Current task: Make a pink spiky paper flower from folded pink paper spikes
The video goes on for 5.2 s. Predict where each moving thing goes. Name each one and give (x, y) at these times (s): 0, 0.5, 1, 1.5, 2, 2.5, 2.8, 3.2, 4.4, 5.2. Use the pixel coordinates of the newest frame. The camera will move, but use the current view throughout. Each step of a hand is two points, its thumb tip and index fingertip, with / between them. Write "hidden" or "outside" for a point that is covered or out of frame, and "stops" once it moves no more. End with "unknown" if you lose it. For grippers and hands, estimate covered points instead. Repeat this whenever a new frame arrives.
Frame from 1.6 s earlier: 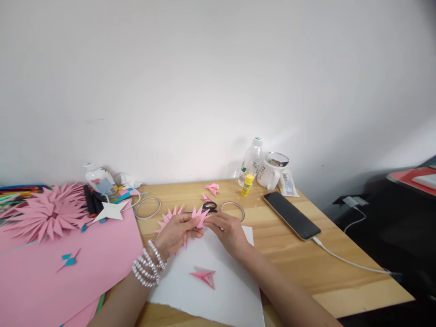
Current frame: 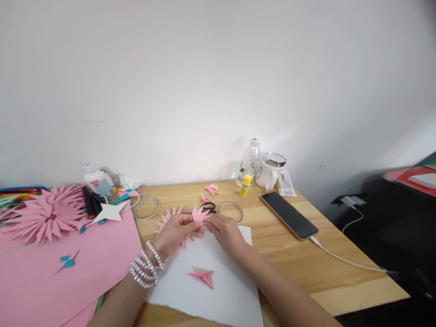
small cluster of pink paper spikes: (199, 216) (200, 216) (200, 215) (200, 215) (198, 214) (196, 220) (185, 210) (171, 203) (193, 212) (186, 216)
partly assembled pink spiky paper flower: (172, 223) (172, 223) (172, 223) (172, 223) (172, 223) (172, 223) (172, 223) (172, 223) (172, 223) (172, 237)
left hand: (205, 222)/(204, 225) (205, 223)/(204, 225) (205, 222)/(203, 225) (206, 223)/(203, 226) (204, 222)/(205, 219) (206, 226)/(205, 223) (194, 212)/(193, 211) (180, 201)/(178, 202) (177, 205)/(175, 202) unknown
right hand: (207, 222)/(203, 225) (208, 222)/(205, 225) (207, 222)/(204, 224) (210, 225)/(208, 232) (211, 212)/(209, 219) (207, 215)/(207, 223) (213, 209)/(212, 208) (208, 222)/(207, 221) (194, 217)/(200, 213) (185, 219)/(192, 216)

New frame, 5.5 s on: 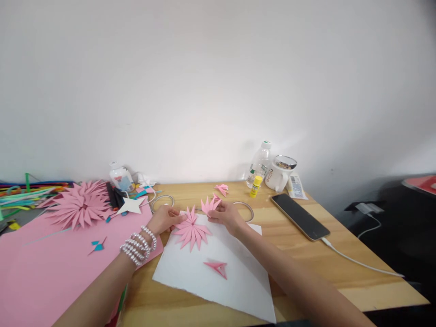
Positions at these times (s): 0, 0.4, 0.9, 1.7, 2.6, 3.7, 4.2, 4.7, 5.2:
small cluster of pink paper spikes: (210, 206) (212, 206) (204, 206) (213, 214) (219, 226) stops
partly assembled pink spiky paper flower: (191, 229) (194, 229) (199, 230) (195, 235) (209, 242) stops
thin roll of white tape: (241, 212) (241, 212) (241, 212) (241, 212) (237, 202) (221, 212) stops
left hand: (189, 217)/(181, 219) (189, 221)/(181, 224) (192, 222)/(186, 221) (196, 225)/(193, 223) (208, 213)/(210, 208) (219, 222)/(215, 202) (220, 228)/(216, 214) (217, 225)/(211, 223) (210, 220)/(209, 218)
right hand: (207, 213)/(210, 208) (211, 212)/(212, 206) (204, 212)/(206, 209) (216, 218)/(217, 205) (242, 212)/(239, 214) (226, 231)/(231, 245) (221, 235)/(220, 241) (220, 232)/(215, 237) (223, 229)/(218, 235)

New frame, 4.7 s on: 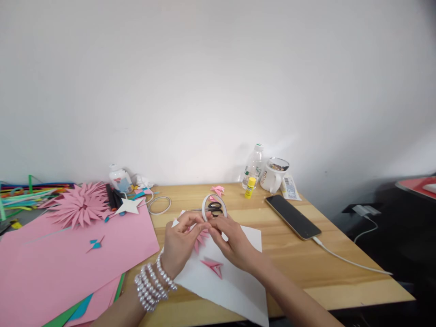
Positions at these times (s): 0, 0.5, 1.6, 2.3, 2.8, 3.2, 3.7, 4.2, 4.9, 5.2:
partly assembled pink spiky paper flower: (199, 239) (199, 239) (199, 239) (188, 233) (186, 227) (186, 224) (189, 224) (191, 225) stops
thin roll of white tape: (214, 210) (215, 210) (240, 213) stops
small strip of white tape: hidden hidden (202, 219) hidden hidden (195, 207) (196, 215) (197, 218) (198, 223) (196, 220)
left hand: (208, 223)/(203, 222) (201, 218)/(201, 216) (202, 214)/(200, 222) (185, 229)/(177, 210) (185, 221)/(180, 209) (188, 218)/(189, 218) (192, 220)/(188, 221) (194, 220)/(194, 221) (196, 222)/(195, 223) (194, 219)/(191, 221)
right hand: (211, 230)/(206, 235) (213, 226)/(209, 233) (212, 212)/(210, 212) (190, 223)/(191, 209) (188, 217)/(196, 203) (196, 208)/(203, 212) (200, 217)/(203, 220) (204, 216)/(203, 220) (199, 220)/(200, 221) (195, 217)/(200, 204)

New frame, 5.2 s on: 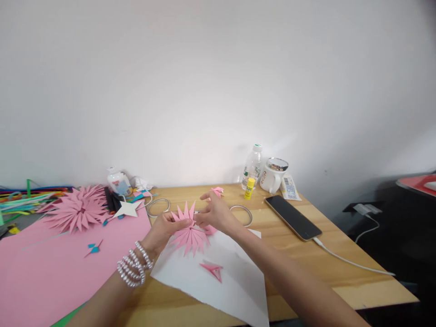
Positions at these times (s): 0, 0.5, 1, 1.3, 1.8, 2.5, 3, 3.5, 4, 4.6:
partly assembled pink spiky paper flower: (190, 230) (191, 223) (196, 220) (195, 217) (195, 218) (188, 224) (187, 236) (186, 233) (187, 233) (189, 230)
left hand: (193, 221)/(190, 224) (193, 217)/(191, 218) (197, 214)/(196, 216) (197, 211)/(193, 213) (195, 208)/(197, 213) (191, 209)/(193, 219) (195, 220)/(196, 227) (193, 217)/(195, 224) stops
right hand: (194, 219)/(199, 206) (198, 214)/(197, 212) (205, 213)/(205, 222) (202, 209)/(201, 214) (200, 208)/(200, 210) (197, 217)/(191, 216) (203, 229)/(199, 228) (198, 225)/(197, 224) (200, 224)/(200, 223) (202, 218)/(205, 224)

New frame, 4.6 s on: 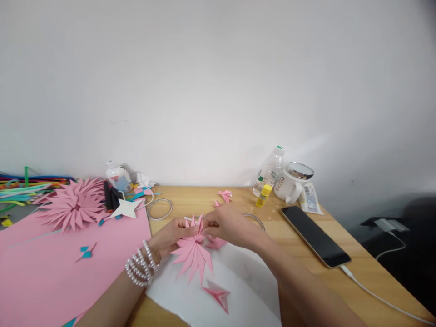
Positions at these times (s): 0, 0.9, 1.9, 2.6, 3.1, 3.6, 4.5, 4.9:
right hand: (209, 233)/(213, 240) (216, 232)/(211, 239) (216, 230)/(212, 237) (210, 228)/(211, 234) (210, 230)/(211, 236) (206, 230)/(208, 238) (207, 232)/(203, 238) (207, 232)/(203, 236)

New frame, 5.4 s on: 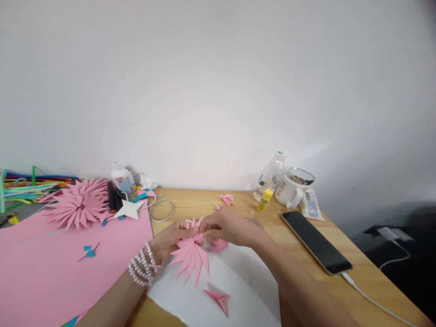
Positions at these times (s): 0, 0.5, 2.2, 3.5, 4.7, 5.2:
partly assembled pink spiky paper flower: (192, 247) (193, 245) hidden (197, 243) (193, 253) (190, 259)
right hand: (211, 236)/(205, 242) (211, 231)/(205, 238) (287, 218)/(292, 214) (207, 233)/(206, 236) (210, 237)/(205, 243) (207, 245)/(205, 250)

